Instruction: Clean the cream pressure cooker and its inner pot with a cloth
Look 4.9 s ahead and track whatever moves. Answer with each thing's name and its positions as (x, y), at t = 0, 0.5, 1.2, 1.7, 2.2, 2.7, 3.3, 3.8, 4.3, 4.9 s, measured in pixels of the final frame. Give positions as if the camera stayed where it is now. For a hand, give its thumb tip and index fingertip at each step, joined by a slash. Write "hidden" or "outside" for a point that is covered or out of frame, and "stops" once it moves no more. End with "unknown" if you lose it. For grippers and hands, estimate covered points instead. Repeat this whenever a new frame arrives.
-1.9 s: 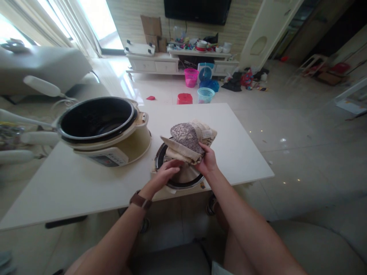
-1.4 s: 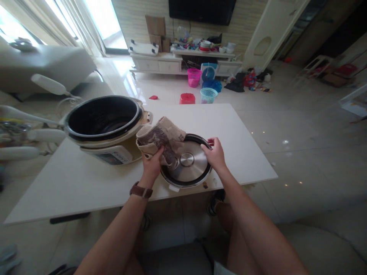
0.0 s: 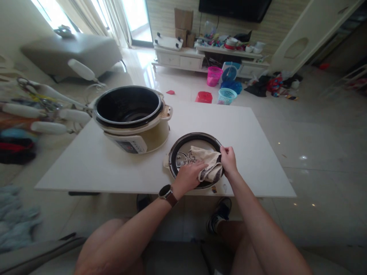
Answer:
beige patterned cloth: (204, 162) (179, 142) (192, 139) (210, 159) (195, 151) (181, 145) stops
left hand: (198, 175)/(209, 166) (179, 155)/(188, 145) (192, 150)/(197, 139) (203, 169)/(215, 167) unknown
right hand: (221, 145)/(222, 150) (221, 146)/(220, 147) (222, 148)/(219, 148) (221, 147)/(220, 147) (220, 146)/(220, 148) (220, 145)/(220, 148) (218, 147)/(219, 149) (216, 151)/(218, 148) stops

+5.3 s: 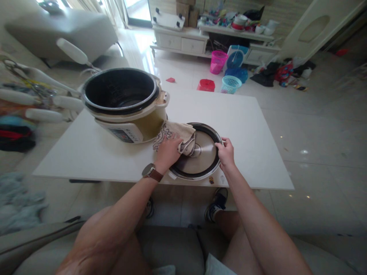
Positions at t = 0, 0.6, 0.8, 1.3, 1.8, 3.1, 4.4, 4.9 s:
beige patterned cloth: (178, 135) (178, 136) (178, 136) (178, 135) (183, 134) (195, 148) hidden (180, 136)
round pressure cooker lid: (195, 151) (195, 151) (195, 151) (195, 151) (195, 151) (192, 150) (205, 144) (204, 144)
left hand: (175, 150)/(184, 142) (174, 150)/(184, 142) (175, 150)/(184, 142) (175, 150)/(184, 142) (178, 144)/(183, 133) (187, 156)/(197, 151) unknown
right hand: (216, 143)/(219, 139) (215, 144)/(218, 139) (215, 145)/(218, 139) (215, 146)/(218, 139) (215, 146)/(218, 139) (219, 137)/(218, 140) (232, 133)/(230, 135) (231, 134)/(229, 135)

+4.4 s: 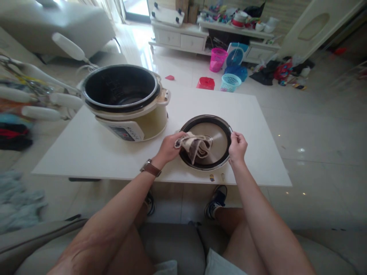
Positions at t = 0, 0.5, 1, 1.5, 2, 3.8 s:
beige patterned cloth: hidden (181, 134) (198, 151) (178, 122) (203, 132) (175, 133)
round pressure cooker lid: (205, 142) (205, 142) (204, 142) (200, 145) (197, 145) (233, 134)
right hand: (233, 131)/(231, 133) (231, 132)/(229, 133) (231, 132)/(229, 132) (226, 132)/(224, 132) (230, 133)/(221, 133) (252, 146)/(255, 145)

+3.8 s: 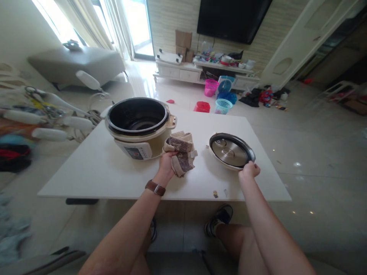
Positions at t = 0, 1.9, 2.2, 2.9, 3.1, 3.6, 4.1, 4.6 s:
beige patterned cloth: (181, 151) (176, 159) (176, 158) (171, 157) (173, 158) (172, 145) (191, 146) (196, 165)
round pressure cooker lid: (231, 151) (241, 135) stops
black and copper inner pot: (138, 116) (140, 116) (138, 116) (172, 71) (213, 120) (208, 163) (208, 156) (205, 159)
left hand: (178, 152)/(177, 148) (175, 154)/(174, 150) (174, 154)/(173, 150) (170, 153)/(168, 150) (171, 154)/(168, 151) (173, 151)/(171, 147) (190, 160)/(197, 152) (197, 172)/(205, 172)
right hand: (249, 162)/(252, 161) (165, 116)/(166, 114) (160, 112)/(164, 111) (214, 62)/(218, 60) (247, 104)/(253, 107) (236, 157)/(240, 165) (228, 152)/(230, 159) (227, 157)/(232, 156)

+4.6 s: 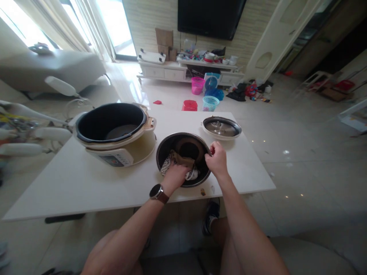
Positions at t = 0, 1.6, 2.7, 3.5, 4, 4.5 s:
beige patterned cloth: (181, 165) (195, 162) (193, 159) (186, 163) (184, 163) (179, 163)
left hand: (183, 173)/(191, 172) (192, 171)/(197, 170) (192, 167)/(198, 163) (186, 170)/(194, 166) (185, 170)/(188, 171) (182, 168)/(184, 171)
right hand: (208, 155)/(212, 154) (206, 157)/(211, 161) (205, 159)/(209, 162) (209, 155)/(214, 159) (207, 152)/(210, 159) (207, 153)/(212, 154)

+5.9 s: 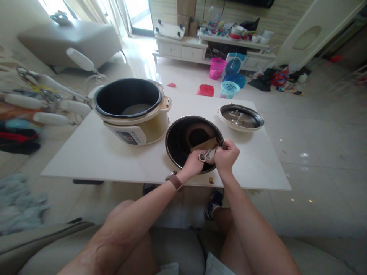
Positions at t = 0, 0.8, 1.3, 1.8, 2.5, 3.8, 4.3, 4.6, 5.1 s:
beige patterned cloth: (206, 150) (199, 152) (204, 157) (196, 156) (210, 151) (200, 154) (211, 148) (203, 157) (191, 152)
black and copper inner pot: (194, 144) (200, 145) (201, 145) (202, 149) (199, 144) (202, 148) (200, 144) (202, 144) (197, 143)
left hand: (204, 158)/(212, 158) (197, 158)/(206, 156) (198, 163)/(204, 166) (196, 162)/(198, 166) (207, 158)/(216, 158) (197, 160)/(202, 163) (209, 157)/(216, 153) (196, 163)/(205, 165) (191, 158)/(195, 161)
right hand: (221, 148)/(226, 153) (226, 146)/(231, 150) (226, 147)/(232, 151) (227, 143)/(233, 146) (224, 144)/(230, 152) (227, 143)/(233, 148) (225, 144)/(230, 151) (226, 145)/(230, 150) (222, 144)/(227, 148)

